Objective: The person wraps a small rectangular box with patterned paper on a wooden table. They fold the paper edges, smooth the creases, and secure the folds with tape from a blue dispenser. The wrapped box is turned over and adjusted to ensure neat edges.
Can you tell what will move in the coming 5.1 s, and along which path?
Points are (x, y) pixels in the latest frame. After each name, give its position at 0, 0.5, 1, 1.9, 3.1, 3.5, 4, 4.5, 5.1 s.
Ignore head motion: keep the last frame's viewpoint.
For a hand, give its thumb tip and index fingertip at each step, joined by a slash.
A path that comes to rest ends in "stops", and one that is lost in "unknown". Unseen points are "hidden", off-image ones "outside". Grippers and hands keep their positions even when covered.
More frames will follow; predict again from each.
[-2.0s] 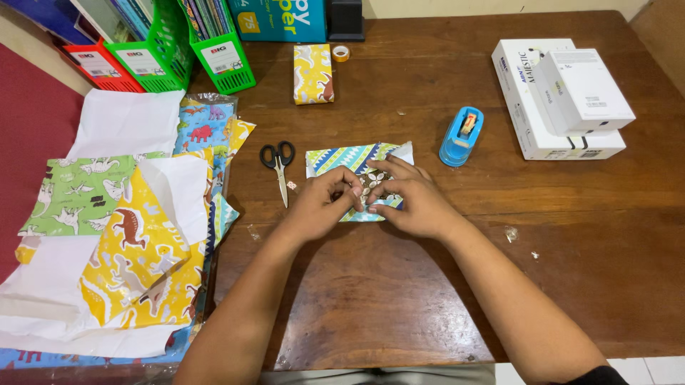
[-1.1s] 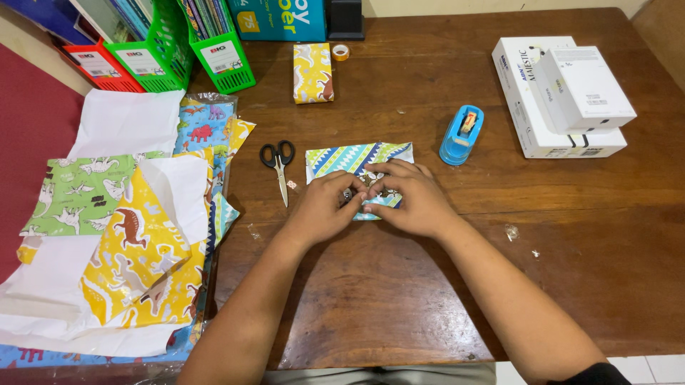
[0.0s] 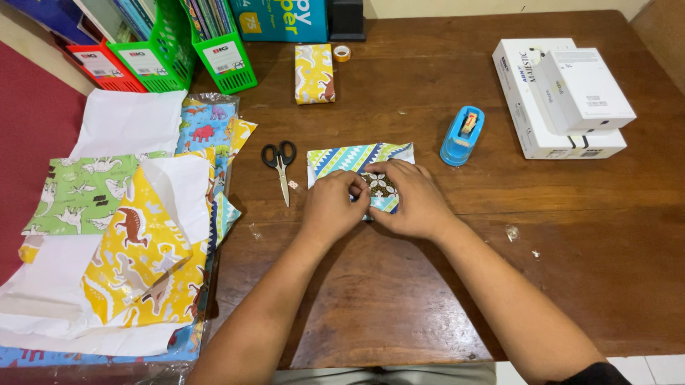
blue tape dispenser: (461, 137) (461, 137) (461, 137) (461, 137) (473, 125) (470, 125) (468, 128) stops
left hand: (366, 192)/(363, 190) (364, 190)/(361, 188) (367, 189)/(363, 178) (362, 186)/(362, 179) (469, 130)/(462, 137) (460, 142)/(452, 149) (455, 160)/(452, 162) (451, 162)/(446, 165) (448, 164)/(446, 169)
right hand: (373, 211)/(370, 168) (372, 212)/(370, 169) (373, 211)/(374, 174) (391, 181)/(392, 174) (469, 147)/(480, 125) (465, 144)/(475, 123) (456, 145)/(468, 119) stops

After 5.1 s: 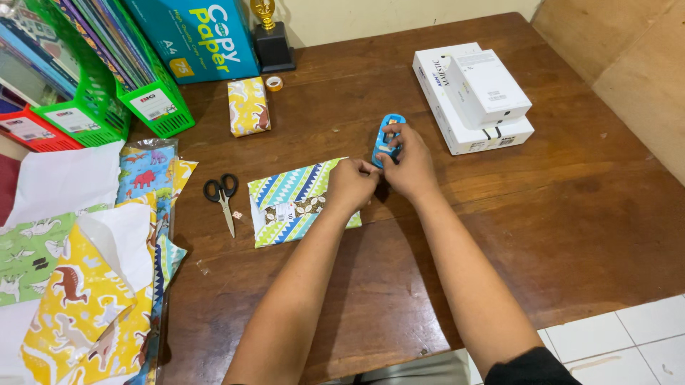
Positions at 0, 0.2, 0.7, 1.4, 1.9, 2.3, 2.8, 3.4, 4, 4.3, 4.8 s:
small brown floral box: (296, 209) (296, 209) (296, 209) (319, 200) (308, 200) (309, 200) (307, 204) (314, 202) stops
left hand: (377, 172)/(376, 177) (377, 174)/(377, 178) (382, 172)/(379, 172) (316, 205)/(315, 205) (321, 212)/(318, 213) (323, 212)/(319, 213) (323, 219)/(298, 180) (325, 221)/(314, 222) (326, 224)/(313, 215) (315, 219)/(309, 204) (309, 211)/(304, 200)
right hand: (379, 158)/(387, 130) (380, 158)/(385, 131) (397, 136)/(402, 130) (328, 222)/(325, 195) (330, 215)/(324, 197) (329, 197)/(329, 196) (329, 205)/(330, 200) (325, 208)/(333, 202) (330, 205)/(331, 200) (334, 190)/(335, 189) (331, 207)/(330, 205)

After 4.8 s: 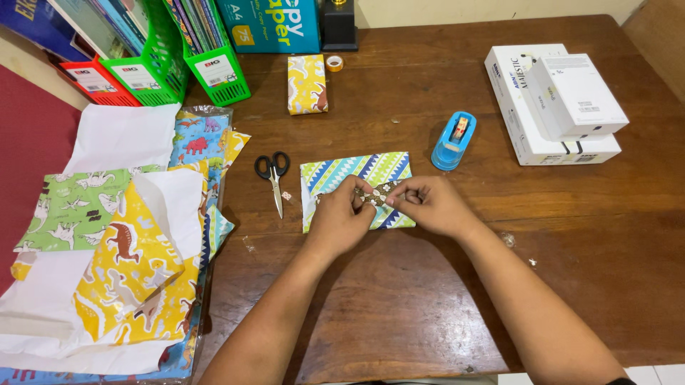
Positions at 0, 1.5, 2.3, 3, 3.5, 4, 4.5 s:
left hand: (371, 205)/(367, 193) (384, 218)/(373, 205) (329, 188)/(314, 177) (330, 198)/(327, 179) (332, 187)/(328, 184) (313, 188)/(309, 166) (330, 177)/(313, 189)
right hand: (391, 204)/(390, 202) (395, 183)/(422, 157) (391, 196)/(403, 181) (396, 207)/(412, 196) (404, 184)/(406, 180) (407, 173)/(406, 169) (412, 174)/(434, 130)

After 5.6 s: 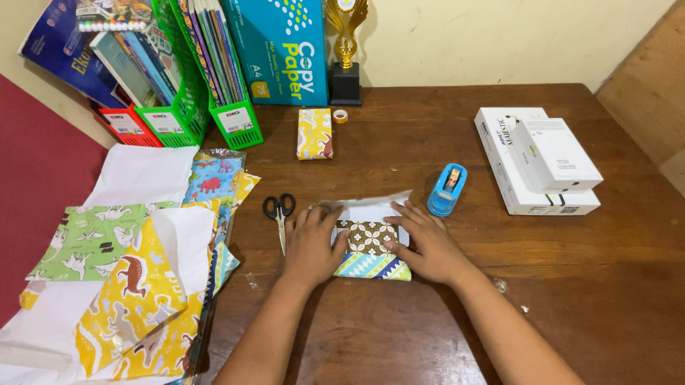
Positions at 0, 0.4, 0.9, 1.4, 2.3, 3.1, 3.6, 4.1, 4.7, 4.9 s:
blue and green striped wrapping paper: (367, 237) (364, 223) (359, 224) (360, 223) (357, 224) (370, 231) (374, 236) stops
small brown floral box: (368, 237) (368, 237) (365, 236) (364, 237) (362, 238) (350, 227) (362, 236) stops
left hand: (346, 233)/(340, 206) (345, 234)/(344, 212) (344, 234)/(341, 214) (346, 232)/(330, 206) (349, 234)/(330, 204) (402, 241)/(404, 217) (446, 193)/(437, 190) (448, 185)/(446, 192) (441, 213)/(435, 217) (439, 215)/(432, 218)
right hand: (388, 245)/(388, 219) (388, 246)/(388, 222) (387, 247)/(387, 223) (389, 244)/(387, 220) (387, 246)/(386, 219) (445, 207)/(456, 185) (449, 205)/(457, 185) (450, 207)/(459, 181) (449, 205)/(451, 188) (444, 201)/(452, 191)

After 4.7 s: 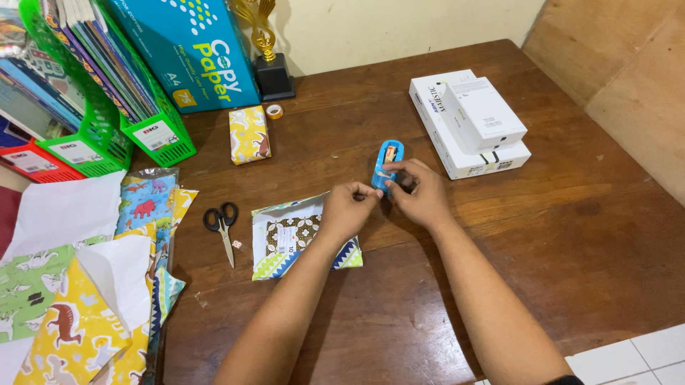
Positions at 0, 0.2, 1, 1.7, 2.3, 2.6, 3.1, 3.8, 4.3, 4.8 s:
blue and green striped wrapping paper: (300, 237) (300, 237) (300, 237) (300, 237) (300, 237) (280, 247) (279, 226) (288, 240) (297, 239) (292, 237)
left hand: (380, 193)/(377, 198) (379, 196)/(374, 199) (377, 198)/(375, 200) (381, 203)/(377, 205) (337, 204)/(334, 205) (293, 233)/(291, 231) (272, 231)/(269, 233) (263, 229)/(260, 230) (267, 224)/(263, 223) (270, 225)/(265, 225)
right hand: (387, 184)/(386, 167) (381, 181)/(387, 170) (382, 186)/(383, 170) (395, 186)/(386, 168) (359, 197)/(371, 202) (313, 259)/(313, 242) (284, 268)/(277, 211) (297, 227)/(290, 215) (317, 215)/(310, 208) (305, 235)/(306, 212)

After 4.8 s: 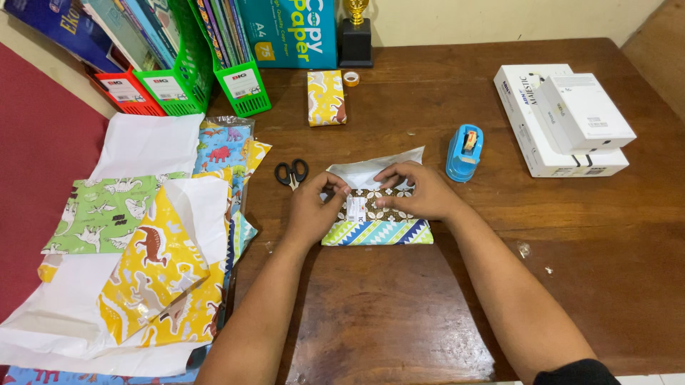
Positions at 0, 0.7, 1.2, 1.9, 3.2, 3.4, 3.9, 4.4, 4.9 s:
blue and green striped wrapping paper: (377, 203) (377, 190) (377, 192) (375, 190) (379, 185) (378, 187) (378, 184) stops
left hand: (348, 190)/(342, 189) (351, 195)/(345, 194) (348, 192)/(342, 192) (347, 188)/(341, 174) (353, 195)/(348, 192) (364, 203)/(359, 200) (364, 211)/(361, 209) (360, 214)/(358, 212) (364, 221)/(342, 192)
right hand: (380, 205)/(382, 183) (371, 200)/(375, 183) (370, 208)/(380, 191) (376, 247)/(381, 186) (377, 212)/(381, 183) (376, 213)/(377, 185) (375, 198)/(371, 183) (366, 199)/(368, 197) (366, 201)/(370, 200)

